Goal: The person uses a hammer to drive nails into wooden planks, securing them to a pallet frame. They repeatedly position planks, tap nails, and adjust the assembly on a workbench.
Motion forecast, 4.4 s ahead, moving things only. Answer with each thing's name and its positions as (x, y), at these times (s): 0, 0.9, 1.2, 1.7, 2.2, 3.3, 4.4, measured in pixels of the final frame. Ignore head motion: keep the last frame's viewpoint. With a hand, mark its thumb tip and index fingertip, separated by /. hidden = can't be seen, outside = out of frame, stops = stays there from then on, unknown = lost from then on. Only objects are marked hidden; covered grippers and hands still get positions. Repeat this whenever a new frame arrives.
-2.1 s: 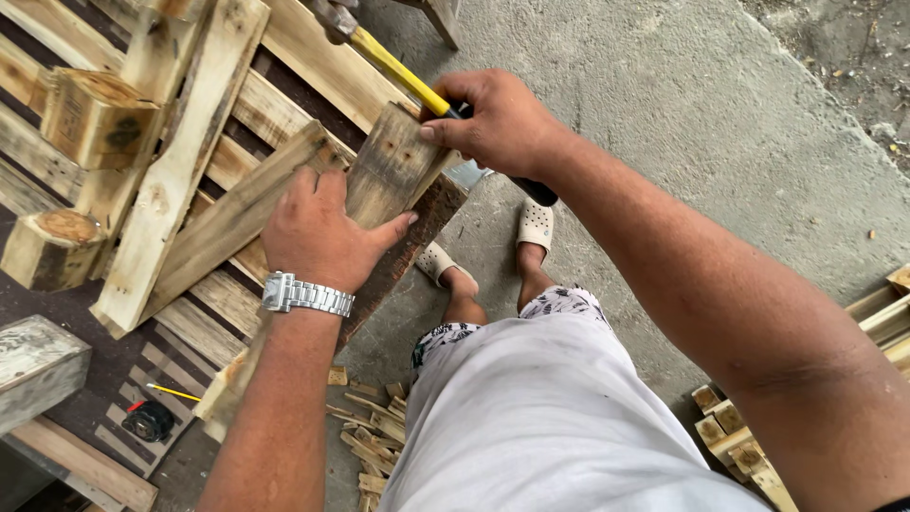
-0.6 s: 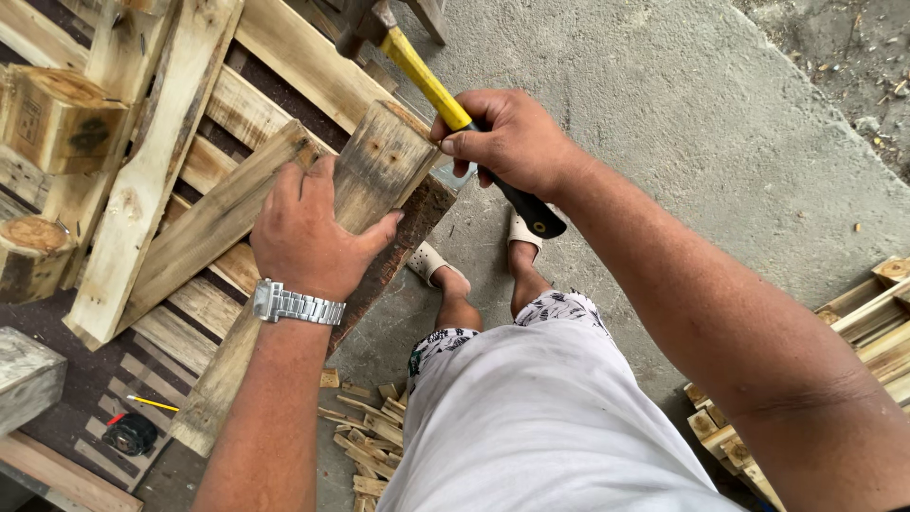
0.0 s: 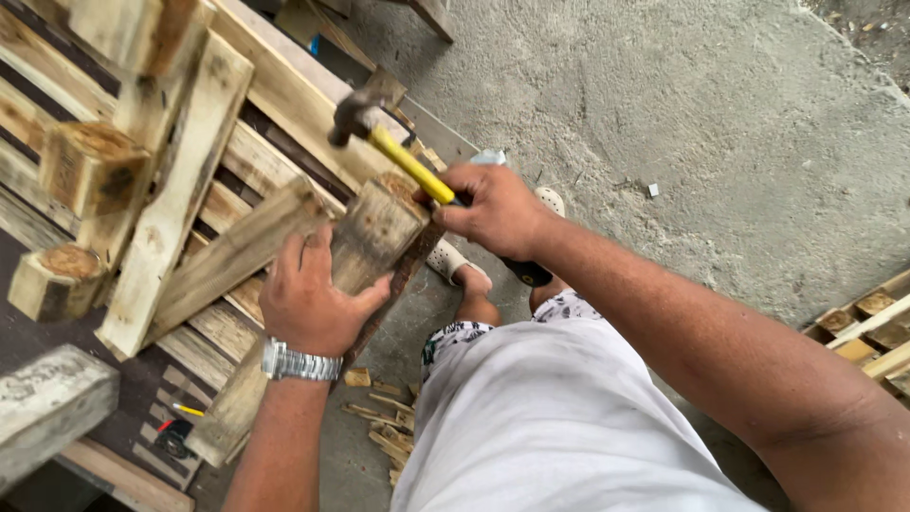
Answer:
yellow-handled claw hammer: (427, 179) (454, 226) (502, 269) (507, 254) (498, 244) (448, 278) (516, 271)
long wooden plank with a dark knot: (306, 320) (299, 359) (302, 349) (301, 335) (299, 328) (268, 351) (264, 324)
left hand: (385, 279)/(324, 221) (376, 329)/(313, 270) (385, 311)/(323, 252) (383, 300)/(326, 240) (389, 287)/(334, 224) (370, 290)/(303, 227) (345, 283)/(313, 215)
right hand: (437, 223)/(423, 208) (472, 265)/(450, 265) (518, 285)/(509, 312) (524, 281)/(519, 304) (522, 290)/(533, 295) (471, 322)/(485, 302) (510, 314)/(518, 301)

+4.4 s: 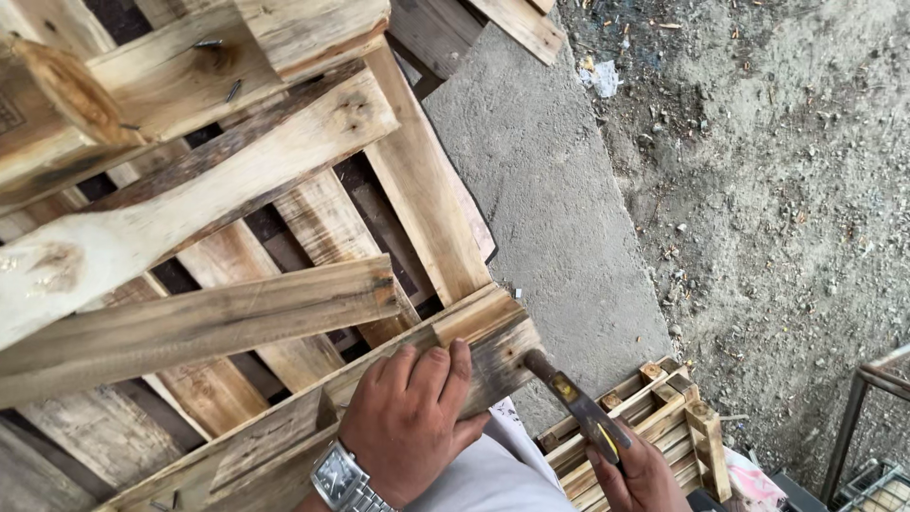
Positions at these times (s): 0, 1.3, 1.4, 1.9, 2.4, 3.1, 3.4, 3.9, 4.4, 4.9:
yellow-handled claw hammer: (586, 412) (592, 427) (593, 425) (606, 421) (625, 432) (726, 480) (658, 446) (651, 424) (644, 418) (619, 406)
long wooden plank with a dark knot: (284, 455) outside outside outside outside outside outside outside (334, 511) (341, 479)
handful of nails: hidden (476, 487) (492, 499) (522, 381) hidden hidden hidden hidden hidden hidden
left hand: (486, 429)/(462, 345) (459, 469)/(469, 448) (482, 479)/(489, 450) (547, 378)/(536, 368) (580, 391)/(578, 378) (568, 387)/(570, 374) (568, 390)/(574, 373) (572, 403)/(572, 377) (543, 425)/(534, 374) (536, 408)/(525, 358)
right hand: (589, 456)/(584, 440) (605, 463)/(613, 456) (607, 462)/(613, 456) (612, 458)/(613, 458) (635, 475)/(627, 473) outside/(707, 479) (681, 504)/(677, 480) (666, 479)/(660, 465) (656, 456)/(638, 466) (641, 435)/(626, 453)

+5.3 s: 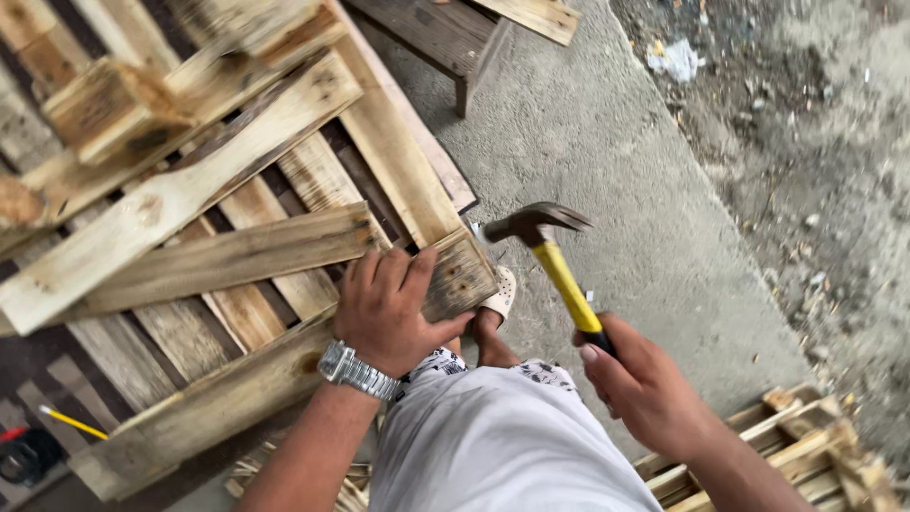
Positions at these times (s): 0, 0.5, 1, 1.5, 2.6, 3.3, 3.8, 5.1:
yellow-handled claw hammer: (572, 293) (599, 319) (849, 359) outside (708, 376) (549, 325) (540, 426) outside
long wooden plank with a dark knot: (284, 370) (255, 390) (251, 396) (252, 396) (255, 395) (244, 410) (223, 436) (197, 454)
left hand: (464, 319)/(430, 251) (467, 321)/(431, 253) (465, 323)/(432, 259) (470, 324)/(429, 256) (471, 324)/(430, 255) (466, 335)/(429, 268) (192, 454)/(200, 430) outside/(72, 464)
right hand: (593, 356)/(583, 355) (610, 382)/(614, 354) (712, 433)/(690, 399) (718, 489)/(690, 453) (597, 367)/(599, 341) (576, 369)/(594, 372) (528, 451)/(533, 460) outside

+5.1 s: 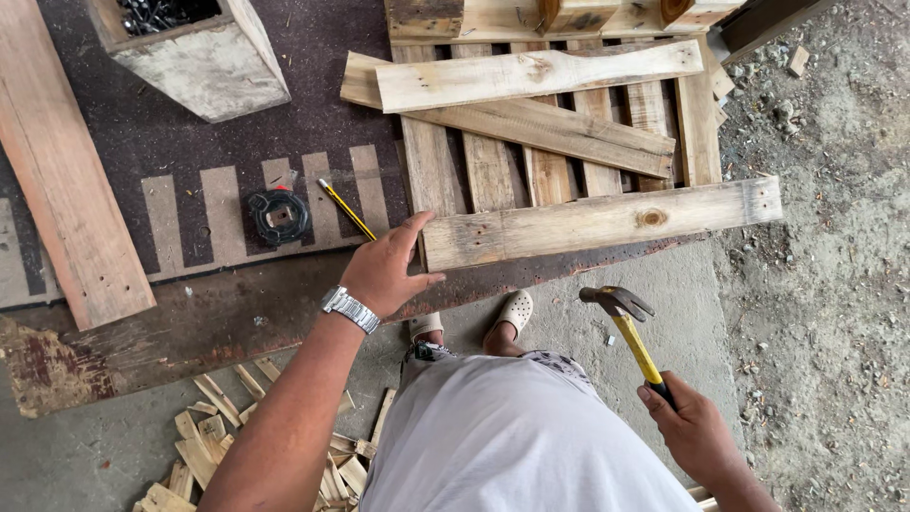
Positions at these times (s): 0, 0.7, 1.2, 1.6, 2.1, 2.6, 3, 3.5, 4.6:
yellow-handled claw hammer: (641, 356) (628, 351) (628, 355) (618, 375) (618, 381) (618, 389) (617, 398) (606, 388) (608, 389)
left hand: (444, 283)/(429, 210) (442, 284)/(423, 209) (438, 282)/(422, 211) (438, 284)/(420, 211) (433, 284)/(421, 215) (425, 287)/(412, 215) (422, 286)/(408, 208) (428, 287)/(416, 208) (351, 259)/(350, 259)
right hand: (642, 392)/(652, 409) (632, 389)/(644, 401) (635, 394)/(650, 404) (626, 407)/(644, 421) (623, 414)/(632, 422) (622, 426)/(627, 439) (619, 430)/(628, 443) (613, 426)/(620, 439) (609, 424)/(620, 436)

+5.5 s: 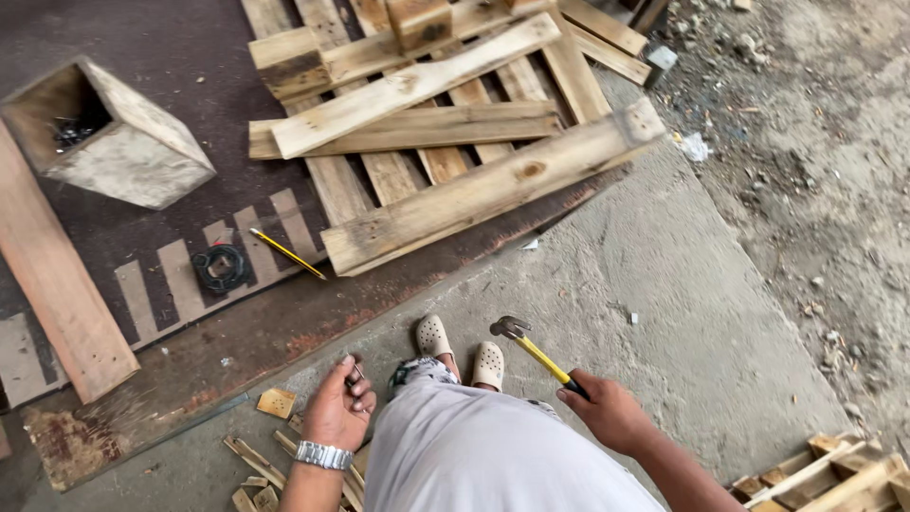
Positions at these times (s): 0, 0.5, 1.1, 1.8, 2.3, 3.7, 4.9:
yellow-handled claw hammer: (546, 363) (531, 365) (460, 357) (446, 333) (443, 299) (437, 286) (555, 358)
handful of nails: (351, 384) (330, 238) (329, 234) (327, 229) hidden hidden hidden
left hand: (346, 358)/(355, 360) (354, 233)/(355, 225) (327, 239)/(333, 217) (346, 229)/(344, 223) (359, 237)/(356, 225) (360, 277)/(332, 212) (368, 275)/(350, 220)
right hand: (561, 393)/(581, 401) (538, 408)/(552, 420) (442, 391)/(458, 399) (418, 370)/(434, 368) (409, 335)/(427, 323) (405, 330)/(414, 325) (401, 316)/(415, 329)

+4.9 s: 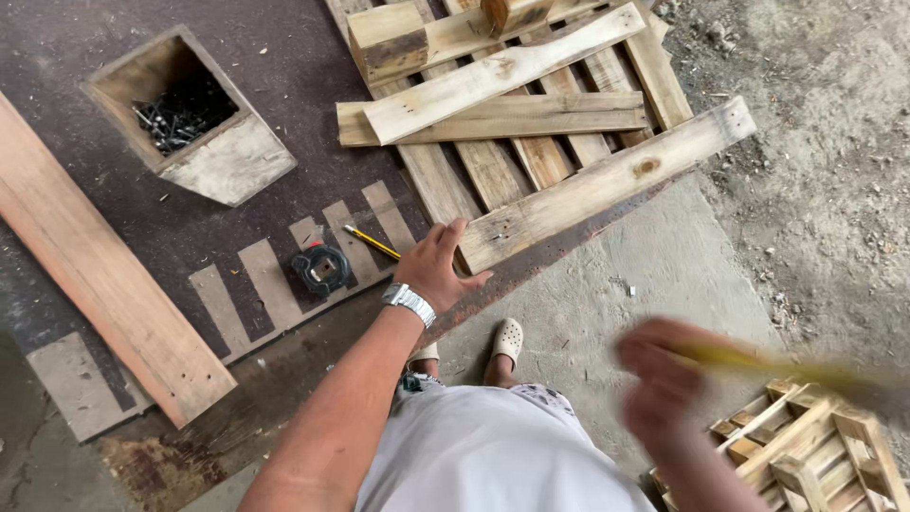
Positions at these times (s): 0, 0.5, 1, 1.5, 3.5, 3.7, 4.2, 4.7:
yellow-handled claw hammer: (754, 364) (552, 288) (544, 271) (533, 317) (586, 318) stops
left hand: (488, 279)/(463, 222) (489, 278)/(463, 218) (494, 281)/(466, 207) (486, 280)/(451, 215) (534, 258)/(531, 255) (531, 258)/(528, 255) unknown
right hand: (604, 331)/(602, 341) (589, 321)/(596, 337) (570, 316)/(578, 320) (570, 365)/(579, 367) unknown

